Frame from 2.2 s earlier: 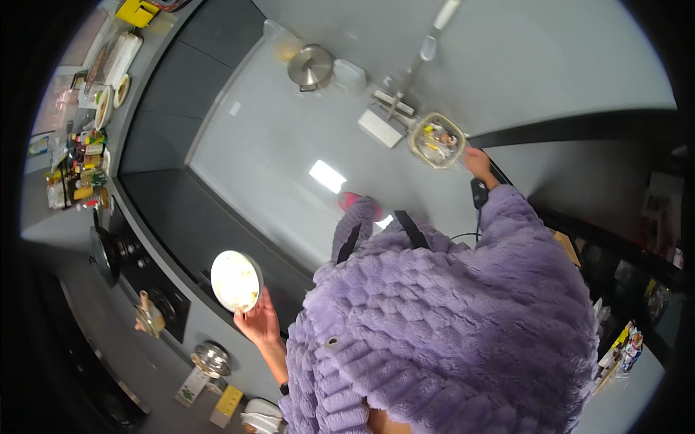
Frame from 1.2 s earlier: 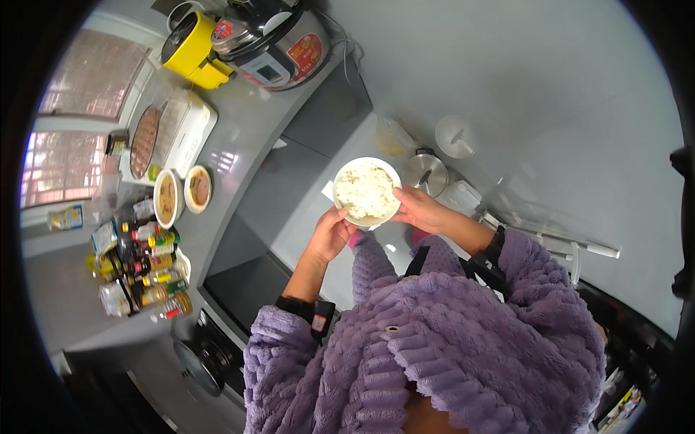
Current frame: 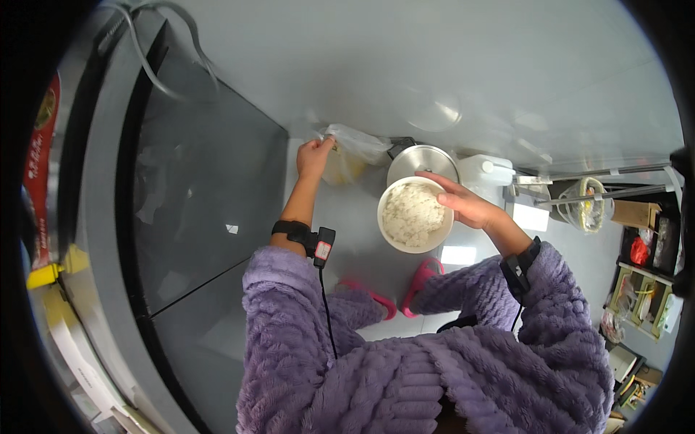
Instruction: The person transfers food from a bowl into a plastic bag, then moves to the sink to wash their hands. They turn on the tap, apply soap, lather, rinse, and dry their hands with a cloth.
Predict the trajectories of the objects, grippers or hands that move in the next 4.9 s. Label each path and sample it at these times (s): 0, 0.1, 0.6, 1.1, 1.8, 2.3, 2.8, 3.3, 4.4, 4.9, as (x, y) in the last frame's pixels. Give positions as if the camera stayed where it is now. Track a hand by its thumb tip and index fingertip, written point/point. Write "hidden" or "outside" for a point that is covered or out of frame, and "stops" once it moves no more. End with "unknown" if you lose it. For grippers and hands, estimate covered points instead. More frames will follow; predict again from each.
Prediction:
white bowl: (415, 215) (397, 207) (318, 195) (367, 142) (361, 147) (363, 146) (372, 145) (375, 158) stops
clear plastic bag with food scraps: (347, 158) (342, 155) (334, 177) (326, 200) (340, 193) (345, 191) (343, 190) (342, 186) (331, 191) (333, 193)
left hand: (329, 138)/(318, 139) (313, 134)/(316, 136) (273, 213)/(289, 204) (294, 225)/(290, 214) (370, 208)/(375, 201) (332, 169)/(329, 169) (325, 172)/(320, 169) (344, 184)/(343, 183) (326, 207)/(325, 207) (324, 205)/(320, 203)
right hand: (442, 193)/(421, 177) (418, 185)/(398, 168) (335, 171)/(314, 178) (389, 131)/(376, 128) (383, 133)/(368, 133) (386, 133)/(370, 131) (397, 133)/(381, 130) (400, 144)/(384, 142) (397, 147)/(379, 148) (396, 147)/(378, 146)

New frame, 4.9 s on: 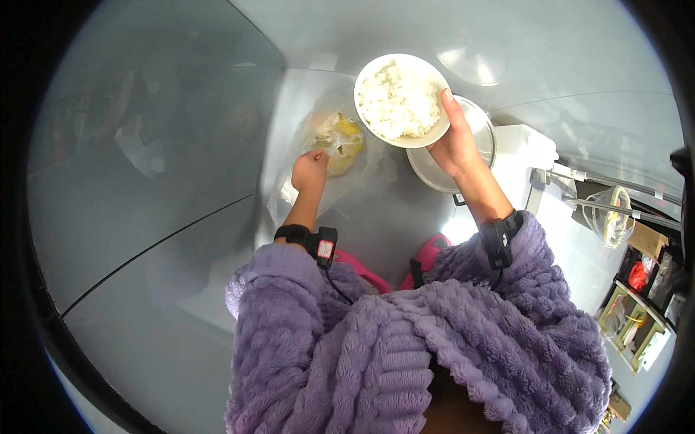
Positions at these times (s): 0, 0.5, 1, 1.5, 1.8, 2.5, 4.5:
white bowl: (403, 101) (411, 119) (404, 109) (394, 109) (400, 107) (344, 99) (334, 137)
clear plastic bag with food scraps: (338, 143) (339, 141) (333, 137) (330, 138) (340, 131) (337, 159) (325, 162)
left hand: (325, 156)/(321, 153) (333, 156)/(327, 157) (334, 171)/(324, 169) (326, 189)/(328, 186) (335, 156)/(339, 156) (331, 129)/(333, 125) (292, 176)/(309, 167)
right hand: (448, 89)/(416, 86) (454, 105)/(424, 104) (449, 96)/(416, 93) (439, 97)/(401, 99) (445, 96)/(407, 95) (386, 88)/(353, 92) (332, 155)/(332, 121)

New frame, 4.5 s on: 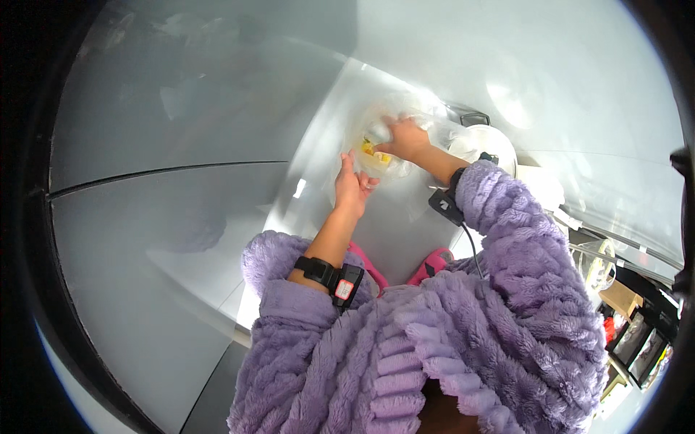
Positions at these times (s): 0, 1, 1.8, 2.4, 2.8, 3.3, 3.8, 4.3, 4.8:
white bowl: (386, 132) (389, 134) (393, 129) (403, 128) (401, 133) (434, 95) hidden hidden hidden
clear plastic bag with food scraps: (375, 152) (375, 133) (371, 136) (381, 145) (383, 158) (382, 151) (391, 142) stops
left hand: (342, 154)/(355, 152) (397, 174)/(394, 142) (397, 176)/(384, 143) (351, 164)/(350, 164) (361, 166)/(363, 167) (363, 155)/(362, 154) (359, 154)/(360, 154) (363, 150)/(365, 149) (355, 146)/(357, 134)
right hand: (380, 147)/(387, 117) (383, 134)/(398, 115) (386, 130)/(405, 126) (389, 125)/(405, 106) (414, 119)/(409, 114) (486, 80)/(439, 73) unknown

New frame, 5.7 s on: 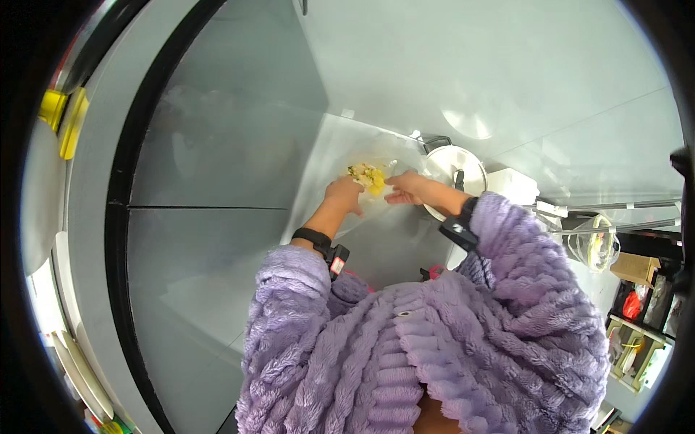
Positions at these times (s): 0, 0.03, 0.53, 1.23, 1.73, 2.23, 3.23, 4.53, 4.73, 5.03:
left hand: (358, 201)/(358, 192) (354, 202)/(355, 193) (329, 179)/(331, 177) (362, 179)/(360, 177) (363, 166)/(348, 170) (368, 185)/(363, 178) (318, 190)/(322, 189) (357, 185)/(353, 192) (358, 196)/(353, 202) (352, 189)/(353, 187)
right hand: (380, 175)/(381, 181) (382, 173)/(386, 177) (377, 149)/(374, 153) (370, 177)/(364, 170) (363, 177)/(360, 172) (372, 181)/(370, 180) (393, 171)/(395, 171) (362, 182)/(361, 184) stops

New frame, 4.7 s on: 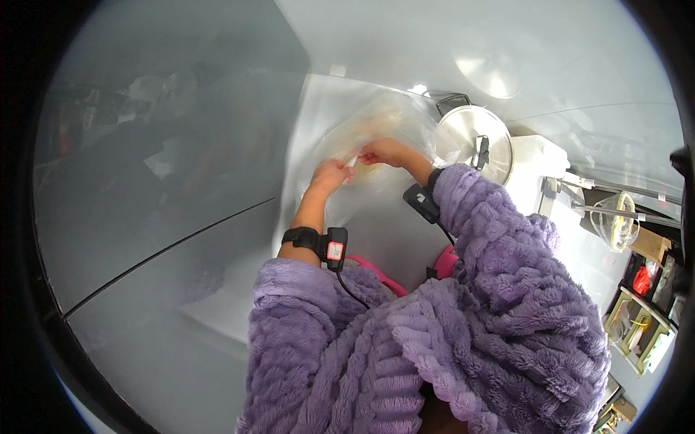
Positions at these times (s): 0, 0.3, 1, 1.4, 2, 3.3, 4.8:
left hand: (353, 173)/(347, 180) (345, 165)/(346, 161) (351, 145)/(355, 147) (353, 150)/(355, 150) (352, 147)/(349, 147) (354, 157)/(352, 153) (350, 149)/(353, 153)
right hand: (359, 153)/(355, 154) (362, 157)/(359, 155) (358, 142)/(356, 138) (362, 144)/(362, 138) (367, 151)/(363, 146) (351, 160)/(355, 152) (360, 148)/(357, 141)

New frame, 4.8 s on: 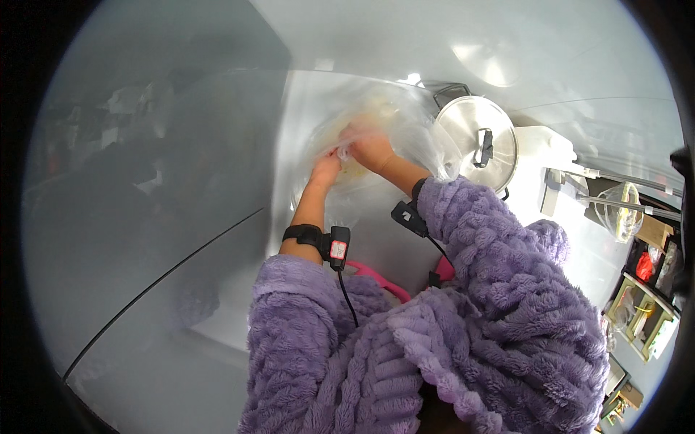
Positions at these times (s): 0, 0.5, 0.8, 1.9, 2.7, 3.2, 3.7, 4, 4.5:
clear plastic bag with food scraps: (358, 143) (365, 138) (363, 153) (404, 252) (353, 102) (418, 94) (426, 62) (444, 30) (444, 30)
left hand: (339, 149)/(343, 153) (337, 157)/(332, 156) (345, 179)/(336, 170) (318, 218)/(363, 212) (438, 70)/(443, 56) (425, 45)/(423, 32) (332, 69)/(314, 46) (356, 96)/(336, 80) (384, 268)/(376, 246)
right hand: (349, 148)/(345, 141) (366, 165)/(364, 151) (391, 223)/(375, 188) outside outside (330, 9)/(339, 8) (474, 49)/(469, 40) (526, 70)/(515, 51) (596, 278)/(566, 248)

